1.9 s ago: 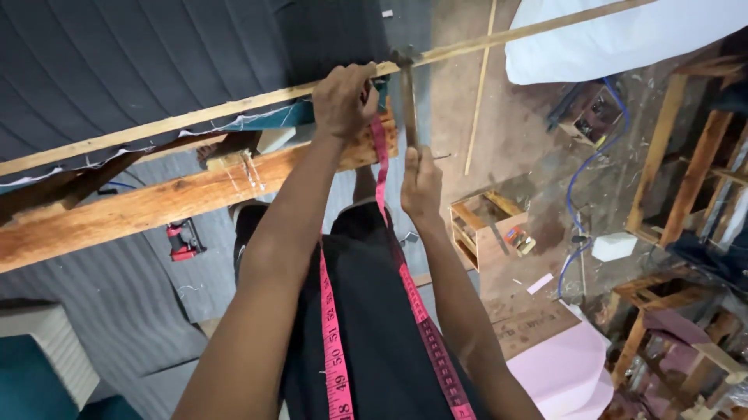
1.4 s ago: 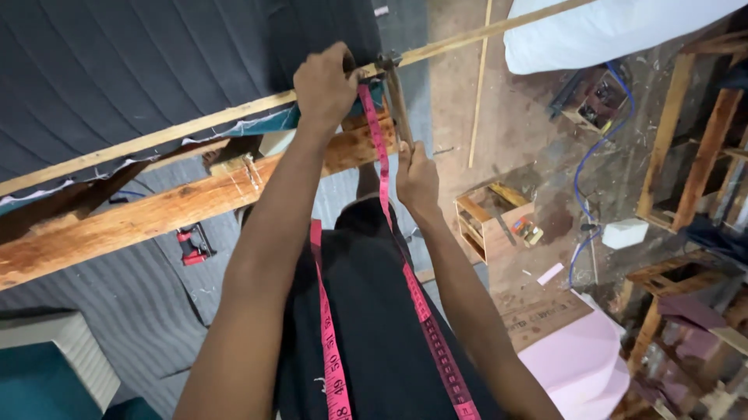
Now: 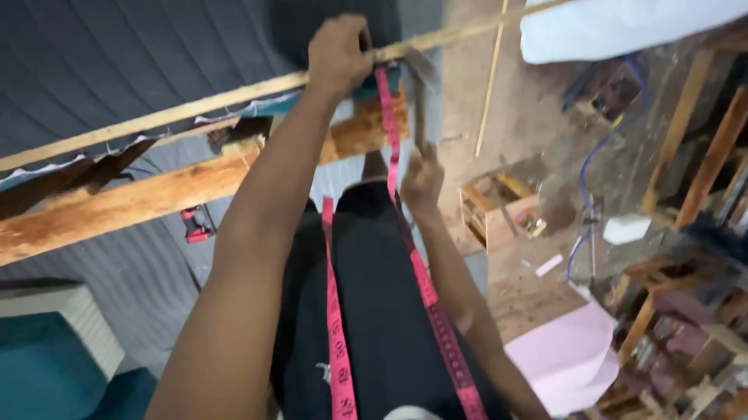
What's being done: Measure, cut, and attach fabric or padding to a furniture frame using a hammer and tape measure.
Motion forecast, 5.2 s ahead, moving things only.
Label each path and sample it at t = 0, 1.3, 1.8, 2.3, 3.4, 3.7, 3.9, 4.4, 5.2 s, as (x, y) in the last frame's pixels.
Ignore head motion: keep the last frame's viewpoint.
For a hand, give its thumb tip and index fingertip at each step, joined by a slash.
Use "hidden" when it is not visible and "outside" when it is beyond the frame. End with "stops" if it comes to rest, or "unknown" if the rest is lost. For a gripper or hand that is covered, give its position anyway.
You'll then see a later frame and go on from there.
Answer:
wooden-handled hammer: (421, 107) (416, 102) (455, 159) (442, 158) (409, 118) (393, 101) (377, 95) (387, 96) (395, 95)
handful of small nails: hidden (284, 169) (313, 157) (325, 149) hidden hidden hidden hidden (281, 148)
left hand: (378, 67)/(362, 59) (278, 151)/(290, 144) (313, 140)/(321, 144) (333, 128)/(339, 139) (343, 47)/(336, 47) (339, 46)/(330, 49) (345, 55)/(337, 57) (347, 61)/(341, 57) (277, 142)/(281, 125)
right hand: (417, 154)/(415, 154) (420, 143)/(419, 151) (448, 190)/(431, 202) (444, 191)/(425, 203) (418, 159)/(398, 176) (403, 142)/(391, 160) (385, 140)/(384, 150) (386, 143)/(389, 146) (382, 147)/(380, 147)

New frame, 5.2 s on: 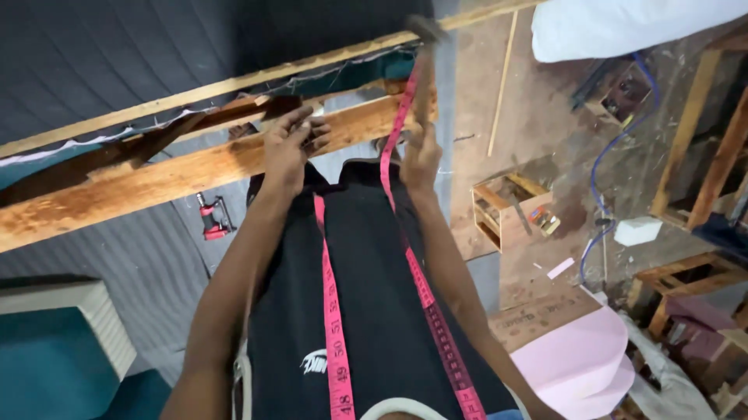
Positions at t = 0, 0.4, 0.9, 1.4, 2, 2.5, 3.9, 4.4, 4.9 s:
wooden-handled hammer: (423, 79) (396, 83) (438, 101) (441, 119) (377, 85) (376, 88) (405, 104) (373, 98) (309, 103)
handful of small nails: (309, 132) (304, 123) (329, 91) hidden hidden hidden hidden hidden hidden
left hand: (305, 126)/(309, 109) (310, 110)/(312, 105) (323, 68)/(335, 75) (337, 46)/(334, 41) (346, 56)/(340, 51) (344, 58)/(340, 50) (264, 85)/(253, 77) (270, 71)/(270, 66) (271, 76)/(266, 72)
right hand: (408, 132)/(405, 133) (406, 128)/(408, 130) (433, 140)/(421, 156) (442, 158)/(427, 177) (391, 126)/(392, 134) (382, 134)/(383, 137) (411, 145)/(402, 165) (387, 137)/(380, 158) (334, 140)/(347, 145)

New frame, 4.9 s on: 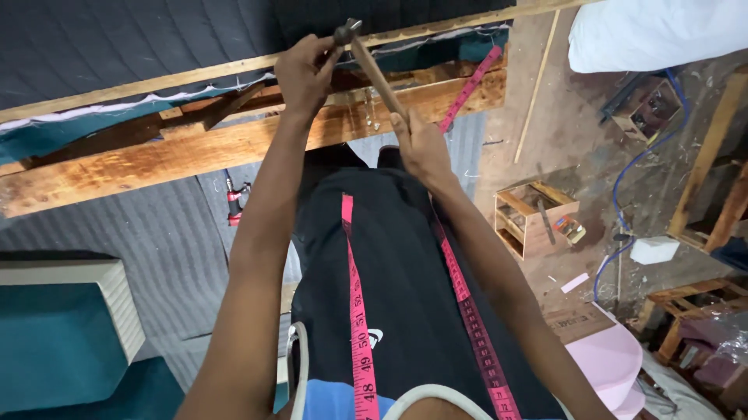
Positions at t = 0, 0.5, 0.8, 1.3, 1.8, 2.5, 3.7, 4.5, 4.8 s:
wooden-handled hammer: (375, 75) (377, 83) (381, 75) (379, 94) (428, 84) (388, 65) (351, 78) (351, 63) (370, 79)
handful of small nails: hidden hidden hidden (292, 139) (305, 96) hidden hidden (256, 124) (264, 124)
left hand: (341, 44)/(336, 39) (339, 50)/(335, 38) (276, 71)/(279, 52) (281, 116)/(283, 100) (296, 76)/(298, 67) (307, 43)/(300, 43) (307, 50)/(297, 43) (244, 118)/(246, 98) (250, 105)/(246, 86)
right hand: (396, 115)/(404, 122) (397, 124)/(406, 126) (389, 127)/(401, 122) (388, 126)/(396, 125) (430, 135)/(420, 154) (408, 112)/(405, 134) (376, 114)/(391, 119) (378, 107)/(385, 89) (391, 118)/(399, 121)

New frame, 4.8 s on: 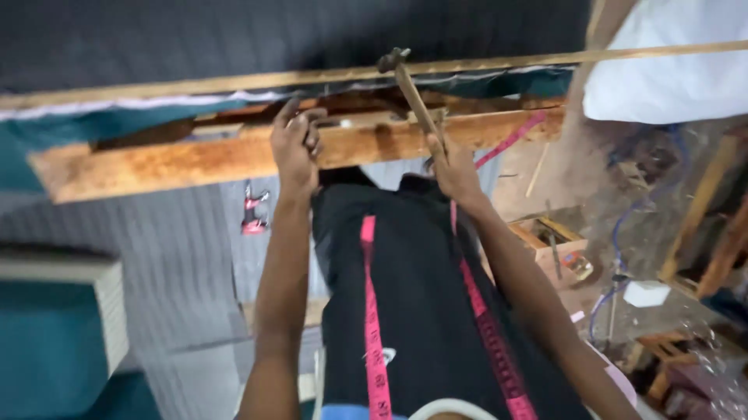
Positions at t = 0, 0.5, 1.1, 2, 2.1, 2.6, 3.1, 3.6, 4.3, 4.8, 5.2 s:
wooden-handled hammer: (414, 98) (476, 139) (393, 96) (365, 96) (376, 94) (390, 97) (401, 99) (580, 86) (527, 90) (408, 85) (386, 89)
left hand: (300, 111)/(297, 93) (322, 77)/(320, 73) (324, 59)/(322, 52) (331, 66)/(326, 61) (330, 64)/(326, 57) (328, 67)/(323, 59) (320, 69)/(316, 64) (307, 79)/(306, 75) (307, 76)/(299, 73) (309, 68)/(298, 67) (313, 65)/(299, 67)
right hand: (430, 137)/(435, 139) (478, 176)/(453, 192) (414, 136)/(404, 160) (384, 137)/(392, 145) (392, 142)/(398, 147) (405, 137)/(418, 146) (421, 139)/(424, 144) (556, 120)/(548, 126) (524, 130)/(514, 140) (421, 128)/(419, 137) (401, 131)/(407, 134)

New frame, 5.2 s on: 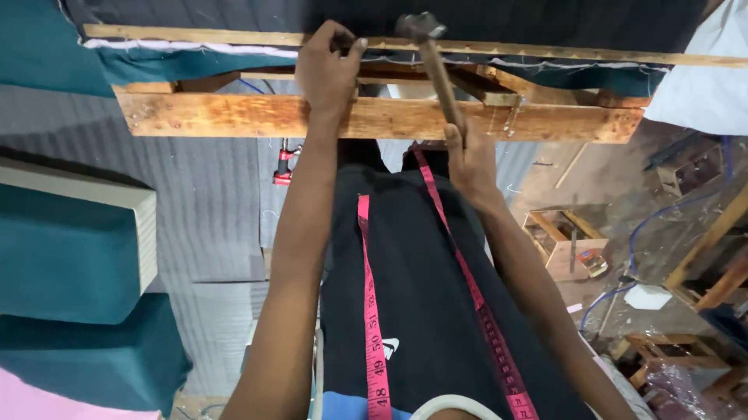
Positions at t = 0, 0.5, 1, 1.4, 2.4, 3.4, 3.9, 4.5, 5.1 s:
wooden-handled hammer: (438, 77) (420, 77) (465, 81) (416, 75) (452, 86) (443, 93) (334, 56) (332, 60) (384, 28)
handful of small nails: hidden hidden hidden hidden hidden (287, 96) (274, 99) (268, 94) hidden
left hand: (364, 39)/(348, 39) (365, 36)/(348, 38) (365, 37)/(347, 40) (368, 34)/(350, 35) (361, 40)/(348, 43) (272, 76)/(276, 71) (267, 83)/(265, 71) (255, 69)/(259, 63) (300, 18)/(294, 13)
right hand: (447, 125)/(451, 128) (441, 121)/(452, 120) (445, 119)/(452, 104) (434, 116)/(443, 101) (463, 124)/(467, 129) (447, 132)/(448, 138) (361, 95)/(378, 94) (359, 94)/(379, 89) (401, 79)/(408, 102)

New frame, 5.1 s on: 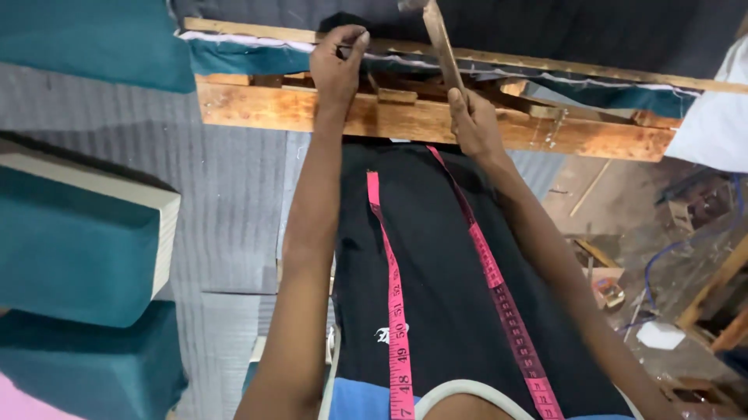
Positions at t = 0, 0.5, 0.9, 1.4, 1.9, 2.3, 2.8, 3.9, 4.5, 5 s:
wooden-handled hammer: (442, 49) (432, 60) (448, 55) (429, 60) (437, 57) (427, 67) (439, 64) (458, 77) (496, 71) (493, 70)
handful of small nails: hidden hidden hidden hidden hidden (311, 100) (326, 126) (326, 131) (330, 122) (337, 125)
left hand: (366, 36)/(360, 32) (383, 32)/(378, 28) (389, 32)/(384, 29) (390, 32)/(383, 29) (387, 38)/(384, 33) (307, 84)/(308, 69) (318, 118)/(319, 103) (323, 129)/(320, 110) (327, 119)/(327, 101) (336, 111)/(335, 99)
right hand: (453, 94)/(455, 116) (451, 99)/(452, 117) (458, 95)/(457, 118) (444, 96)/(453, 113) (445, 99)/(458, 107) (445, 99)/(458, 105) (447, 99)/(458, 105) (470, 105)/(483, 113) (491, 106)/(494, 111) (494, 111)/(495, 124)

